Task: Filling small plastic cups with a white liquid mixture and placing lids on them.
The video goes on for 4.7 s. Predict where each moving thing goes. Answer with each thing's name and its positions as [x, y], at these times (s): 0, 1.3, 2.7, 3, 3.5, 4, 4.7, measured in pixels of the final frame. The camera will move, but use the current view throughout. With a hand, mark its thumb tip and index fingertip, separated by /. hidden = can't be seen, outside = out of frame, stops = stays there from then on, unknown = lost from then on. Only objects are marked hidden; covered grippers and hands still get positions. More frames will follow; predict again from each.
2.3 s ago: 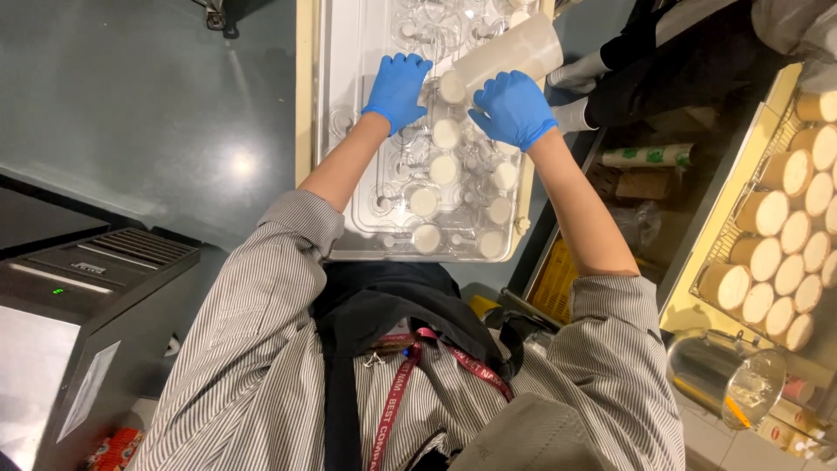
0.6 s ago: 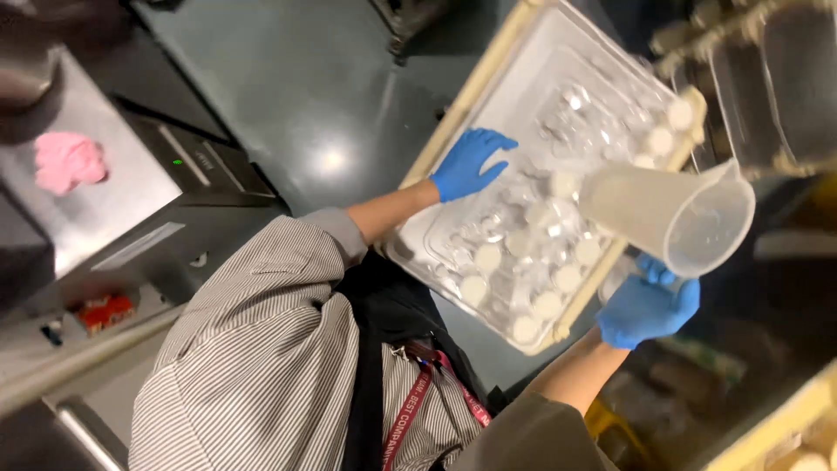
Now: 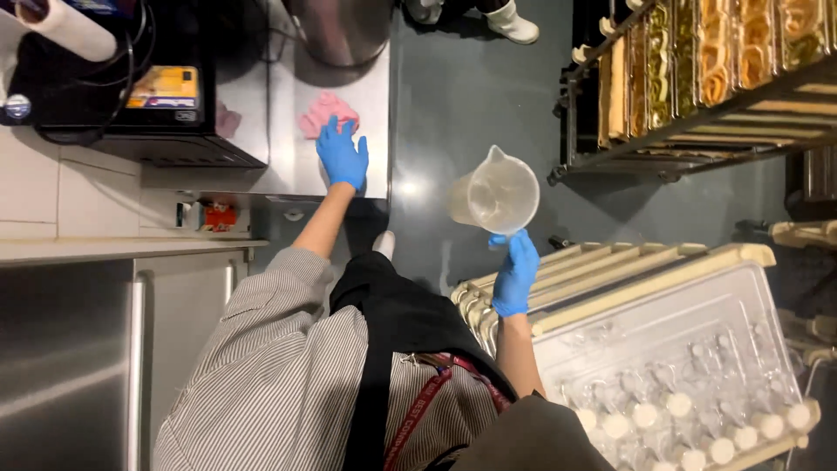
clear plastic measuring jug: [494, 195] [283, 98] [258, 51] [287, 46] [273, 51] outside outside
left hand: [367, 137]/[355, 119] [325, 110]/[334, 117] [264, 76]/[304, 102] [274, 71]/[298, 90] [276, 75]/[294, 93] outside/[267, 18] outside
right hand: [516, 235]/[501, 237] [342, 96]/[323, 88] outside outside outside outside outside

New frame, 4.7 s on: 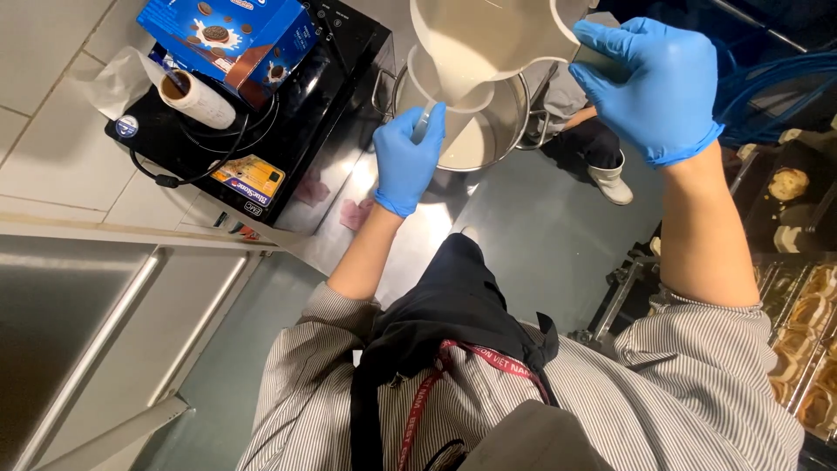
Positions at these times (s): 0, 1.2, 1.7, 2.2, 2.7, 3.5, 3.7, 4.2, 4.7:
clear plastic measuring jug: [442, 94] [432, 105] [428, 104] [397, 93] [377, 120] [370, 151] [396, 135] [434, 112] [438, 110]
white plastic scoop with handle: [487, 29] [460, 37] [446, 47] [501, 40] [460, 112] [449, 71] [479, 42] [476, 49] [472, 46]
left hand: [442, 108]/[436, 131] [417, 111]/[414, 139] [414, 112]/[416, 136] [380, 117]/[389, 144] [354, 165]/[360, 191] [353, 187]/[359, 208] [386, 162]/[380, 186] [425, 132]/[417, 155] [424, 134]/[417, 161]
right hand: [579, 69]/[583, 30] [571, 85]/[568, 60] [555, 83]/[545, 67] [594, 78]/[595, 43] [487, 132]/[487, 127] [522, 95]/[515, 88] [568, 69]/[561, 53] [597, 86]/[598, 47] [601, 91]/[592, 59]

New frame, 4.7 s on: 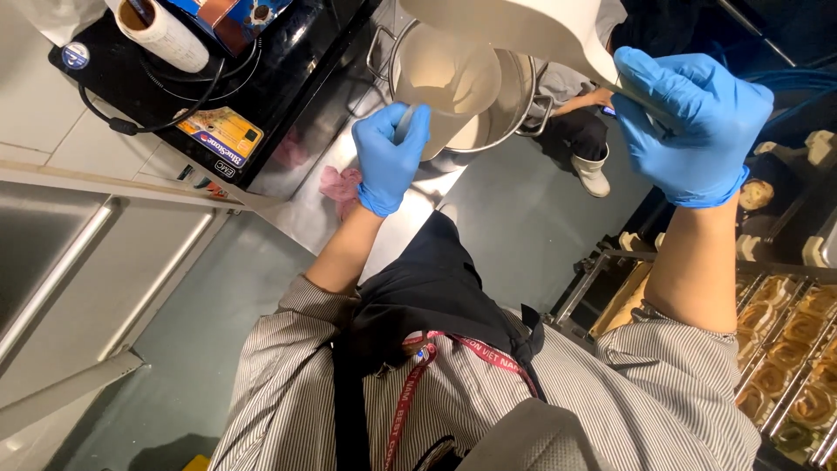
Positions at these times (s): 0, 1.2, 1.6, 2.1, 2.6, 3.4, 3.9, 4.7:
clear plastic measuring jug: [442, 85] [433, 125] [418, 79] [368, 136] [384, 184] [403, 191] [430, 194] [430, 194]
white plastic scoop with handle: [504, 20] [478, 55] [527, 27] [495, 61] [486, 73] [449, 95] [530, 103] outside
left hand: [426, 111]/[415, 139] [412, 113]/[412, 135] [395, 111]/[395, 139] [338, 173]/[347, 196] [357, 211]/[363, 228] [377, 215]/[383, 225] [440, 232]/[452, 218] [796, 153]/[818, 160]
right hand: [626, 90]/[627, 55] [603, 105]/[595, 89] [629, 95]/[635, 63] [575, 112]/[559, 105] [543, 131]/[542, 111] [523, 122]/[511, 131] [602, 132]/[583, 122] outside

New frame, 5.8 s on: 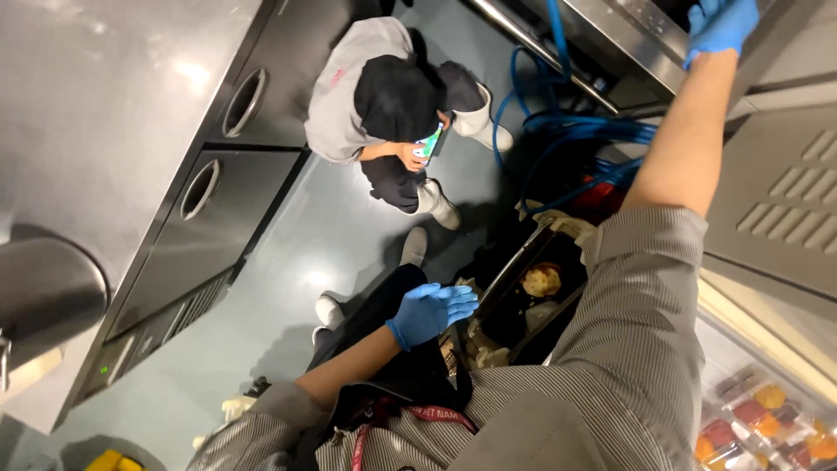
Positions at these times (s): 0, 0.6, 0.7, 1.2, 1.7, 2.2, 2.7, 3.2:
clear plastic measuring jug: [29, 373] [29, 373] [29, 373] [29, 373] [29, 373] [1, 359] outside outside
large stainless steel pot: [46, 294] [46, 294] [46, 294] [46, 294] [46, 294] [51, 249] [113, 183] [130, 155]
pink cloth: outside outside outside outside [9, 332] outside stops
left hand: [436, 286]/[467, 291] [187, 331]/[200, 327] [152, 368]/[160, 361] outside [2, 337]/outside outside outside/[1, 314] outside

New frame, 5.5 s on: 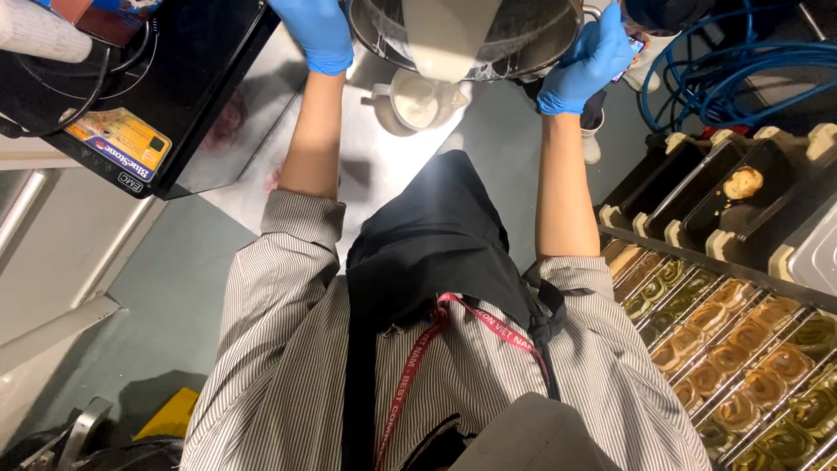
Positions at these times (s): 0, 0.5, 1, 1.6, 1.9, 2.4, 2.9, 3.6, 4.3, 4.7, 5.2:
large stainless steel pot: [464, 24] [462, 25] [457, 25] [455, 26] [455, 28] [455, 30] [458, 31] [464, 46] [464, 64] [466, 66] [470, 70]
right hand: [612, 20]/outside [614, 27]/[587, 61] [606, 29]/[578, 60] [606, 30]/[571, 55] [608, 36]/[579, 65] [599, 46]/[577, 76] [592, 57]/[570, 84] [609, 75]/[569, 87] [614, 80]/[575, 79] [642, 124]/[606, 123] [655, 156]/[622, 153]

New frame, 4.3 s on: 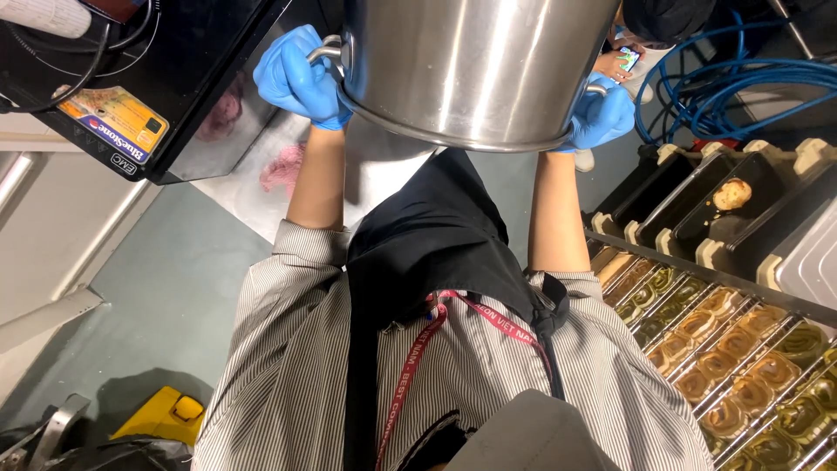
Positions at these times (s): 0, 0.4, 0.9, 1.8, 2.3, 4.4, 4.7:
large stainless steel pot: [471, 63] [473, 65] [478, 69] [475, 59] [459, 31] [478, 5] [467, 2]
left hand: [294, 39]/[318, 72] [288, 44]/[315, 77] [290, 49]/[309, 83] [284, 48]/[312, 79] [290, 37]/[302, 61] unknown
right hand: [617, 84]/[579, 81] [642, 128]/[607, 126] [654, 160]/[622, 156] [609, 82]/[581, 81] [602, 69]/[564, 82] [586, 4]/[572, 36] outside/[563, 30]

